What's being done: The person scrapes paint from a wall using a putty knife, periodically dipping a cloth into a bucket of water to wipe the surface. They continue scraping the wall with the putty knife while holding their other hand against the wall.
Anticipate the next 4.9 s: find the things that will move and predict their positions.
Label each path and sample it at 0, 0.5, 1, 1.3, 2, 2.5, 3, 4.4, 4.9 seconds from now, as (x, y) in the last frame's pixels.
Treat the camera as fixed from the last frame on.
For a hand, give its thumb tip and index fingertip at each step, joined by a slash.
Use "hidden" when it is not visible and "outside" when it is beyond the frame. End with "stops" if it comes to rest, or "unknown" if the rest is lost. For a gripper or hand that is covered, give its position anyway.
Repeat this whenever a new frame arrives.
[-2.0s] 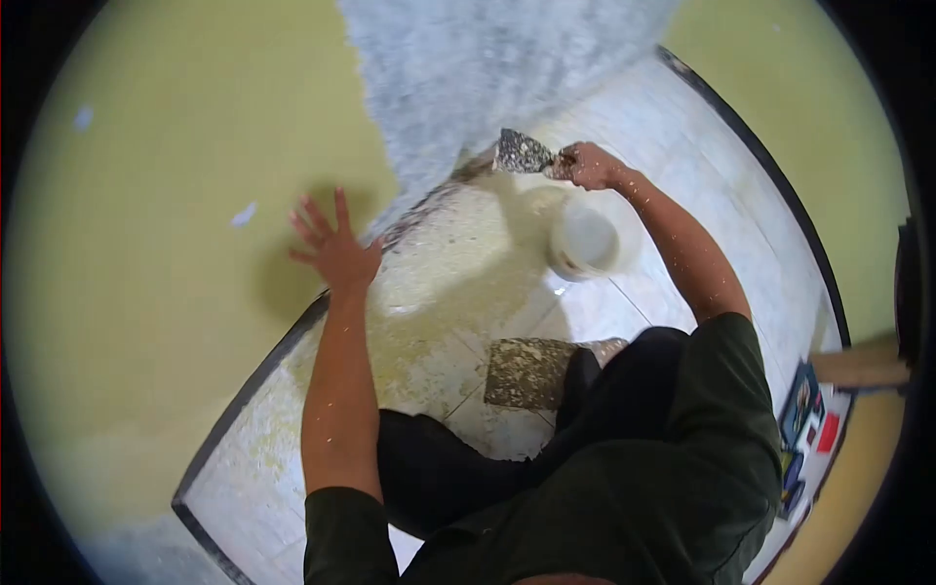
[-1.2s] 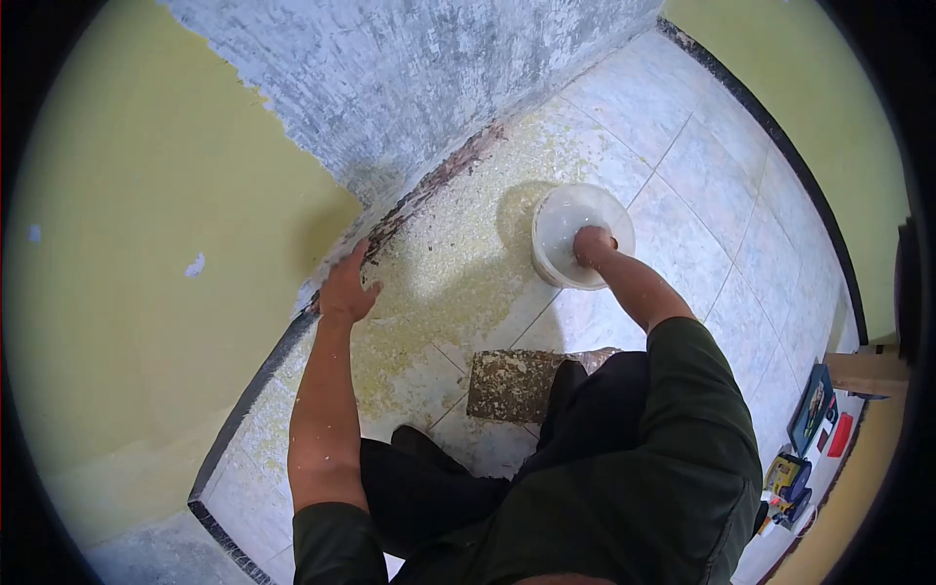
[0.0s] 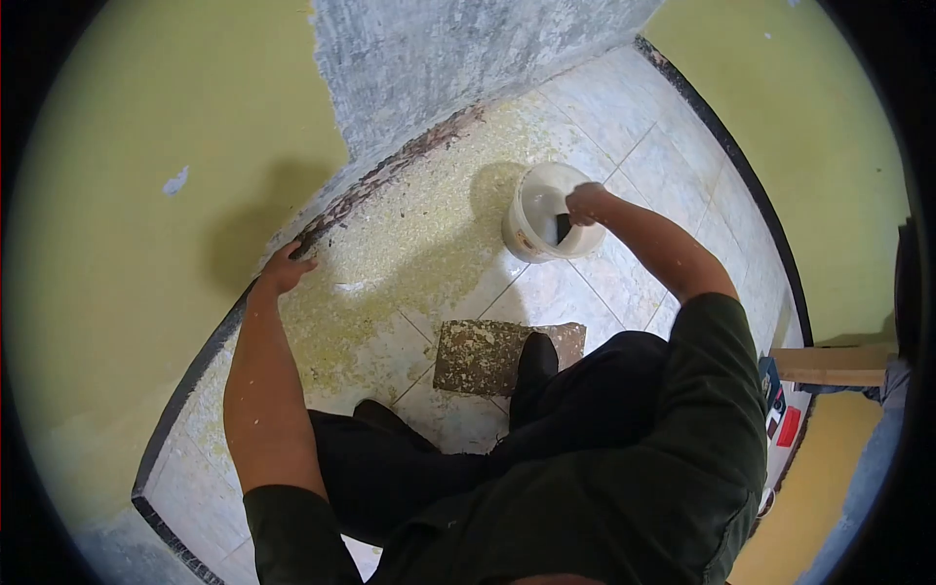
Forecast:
putty knife with wooden handle: (566, 224) (581, 221) (581, 221) (548, 231) (573, 205) stops
dark cloth with orange trim: hidden hidden (522, 217) (524, 224) (529, 225) (536, 225) (580, 184) (544, 214) (545, 206)
left hand: (315, 264)/(298, 246) (310, 274)/(291, 261) (327, 259)/(308, 247) (327, 253)/(308, 241) (327, 260)/(307, 250) (334, 258)/(314, 245) (563, 226)/(555, 179) (534, 199)/(539, 203) (541, 201)/(549, 204)
right hand: (576, 222)/(579, 217) (533, 238)/(533, 228) (525, 227)/(522, 214) (558, 239)/(553, 226) (537, 234)/(534, 218) (540, 226)/(524, 220) (600, 189)/(578, 170) (545, 199)/(543, 222) (547, 205)/(543, 212)

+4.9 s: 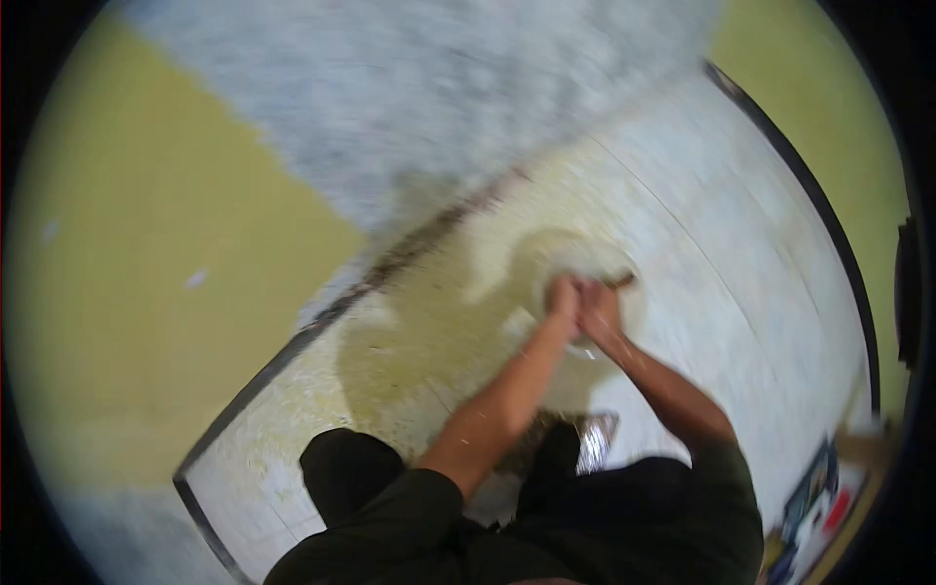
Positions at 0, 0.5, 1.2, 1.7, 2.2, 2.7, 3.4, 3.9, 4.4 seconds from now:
dark cloth with orange trim: (581, 287) (518, 224) hidden hidden hidden hidden hidden (152, 118) (265, 217)
left hand: (579, 279)/(587, 282) (503, 192)/(535, 197) unknown
right hand: (584, 285)/(581, 291) (599, 225)/(602, 205) (244, 76)/(237, 58) unknown

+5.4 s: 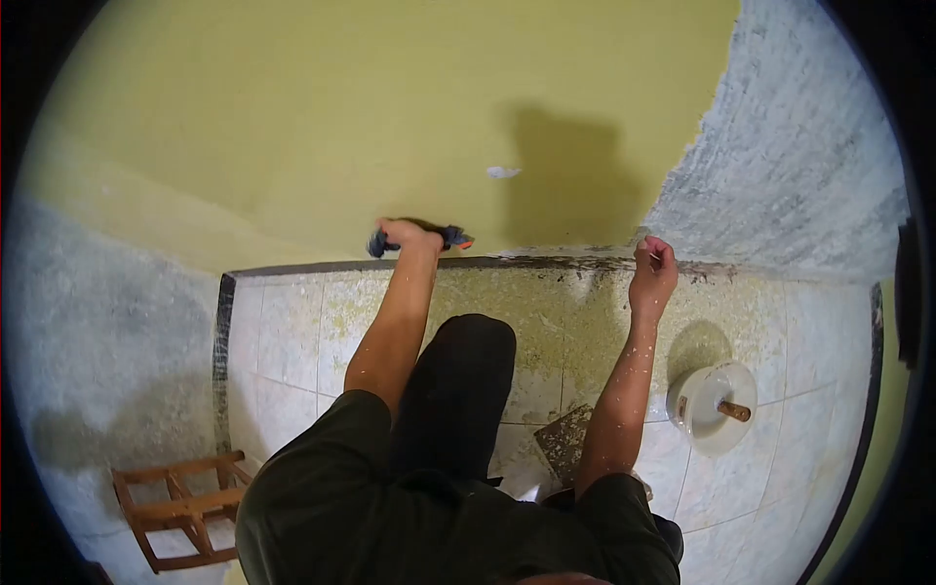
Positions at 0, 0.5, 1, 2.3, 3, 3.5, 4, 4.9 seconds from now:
putty knife with wooden handle: (730, 409) (730, 409) (730, 409) (730, 409) (730, 409) (730, 421) (701, 256) (629, 268)
dark cloth with orange trim: (418, 234) hidden (601, 225) (709, 367) (712, 405) (703, 414) stops
right hand: (640, 243)/(644, 241) (667, 230)/(666, 227) (733, 251)/(730, 250) (698, 362)/(704, 361) (713, 408)/(718, 400) (734, 438)/(735, 434) (690, 291)/(702, 265) (615, 290)/(629, 272)

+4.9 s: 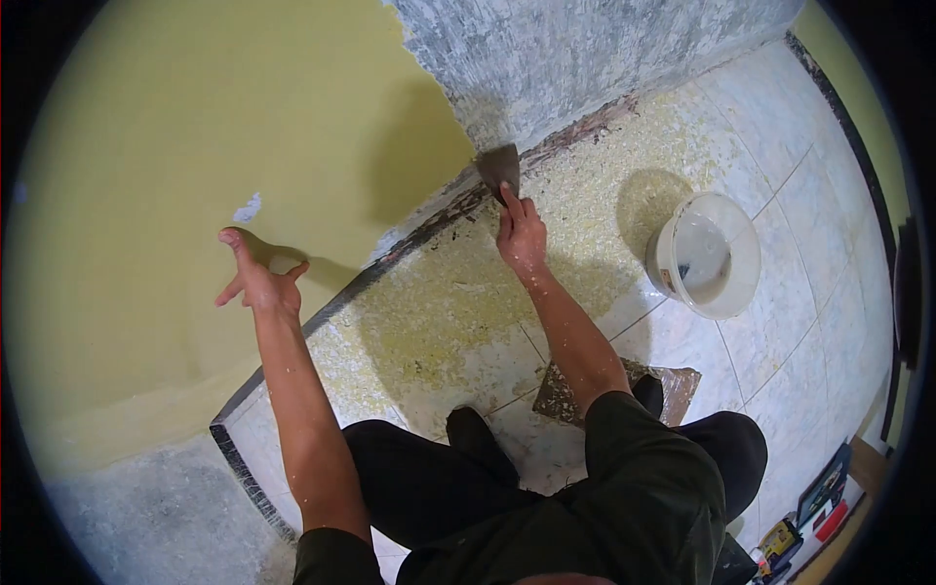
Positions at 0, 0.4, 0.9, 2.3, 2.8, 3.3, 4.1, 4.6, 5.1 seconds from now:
putty knife with wooden handle: (502, 178) (506, 189) (485, 155) (503, 182) (488, 152) (487, 161) (482, 148) (492, 156) (469, 118)
right hand: (504, 212)/(504, 183) (508, 214)/(508, 186) (498, 198)/(496, 168) (509, 207)/(509, 181) (500, 192)/(499, 165) (501, 200)/(498, 173) (493, 187)/(493, 155) (503, 191)/(502, 160) (488, 171)/(486, 136)

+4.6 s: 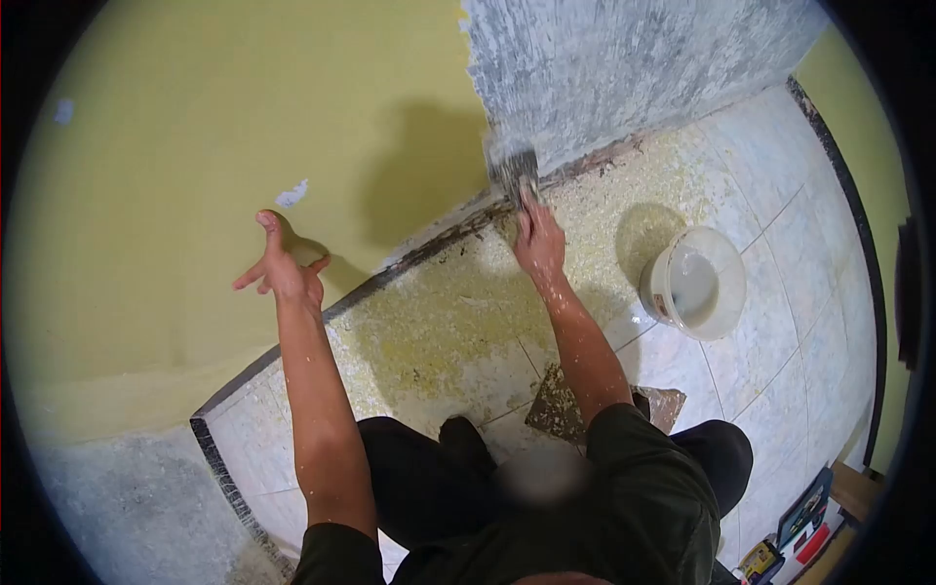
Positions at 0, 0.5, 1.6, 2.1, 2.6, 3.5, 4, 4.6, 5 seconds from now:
putty knife with wooden handle: (521, 178) (509, 142) (516, 162) (526, 158) (511, 96) (634, 131) (707, 283) (720, 275) (732, 268)
left hand: (255, 214)/(264, 227) (253, 216)/(265, 225) (251, 217)/(261, 230) (254, 214)/(264, 230) (258, 225)/(267, 242) (314, 209)/(256, 281) (445, 271)/(421, 244) (439, 268)/(416, 252) (434, 270)/(412, 255)
right hand: (521, 212)/(523, 183) (512, 192)/(514, 160) (513, 192)/(516, 160) (530, 195)/(531, 167) (513, 151)/(515, 119) (663, 167)/(643, 124) (717, 303)/(711, 288) (674, 297)/(675, 285) (678, 295)/(675, 283)

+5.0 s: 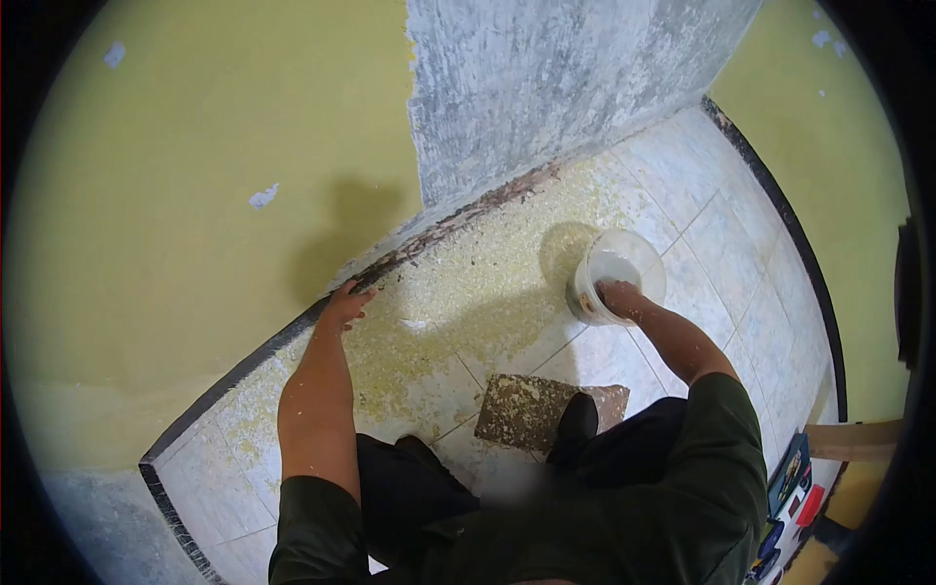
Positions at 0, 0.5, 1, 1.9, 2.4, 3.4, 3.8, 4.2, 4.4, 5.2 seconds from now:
putty knife with wooden handle: (646, 253) (658, 237) (446, 109) (440, 127) (445, 104) (449, 101) (444, 94) (440, 57) (443, 91) (428, 2)
left hand: (375, 291)/(353, 281) (386, 281)/(365, 272) (379, 116)/(339, 72) (370, 146)/(304, 86) unknown
right hand: (603, 295)/(599, 286) (664, 256)/(653, 233) (460, 154)/(456, 120) (448, 158)/(446, 128) (455, 154)/(452, 125) (460, 133)/(455, 102) (454, 129)/(453, 99) (450, 110)/(450, 79) (453, 124)/(451, 92) (442, 63)/(441, 29)

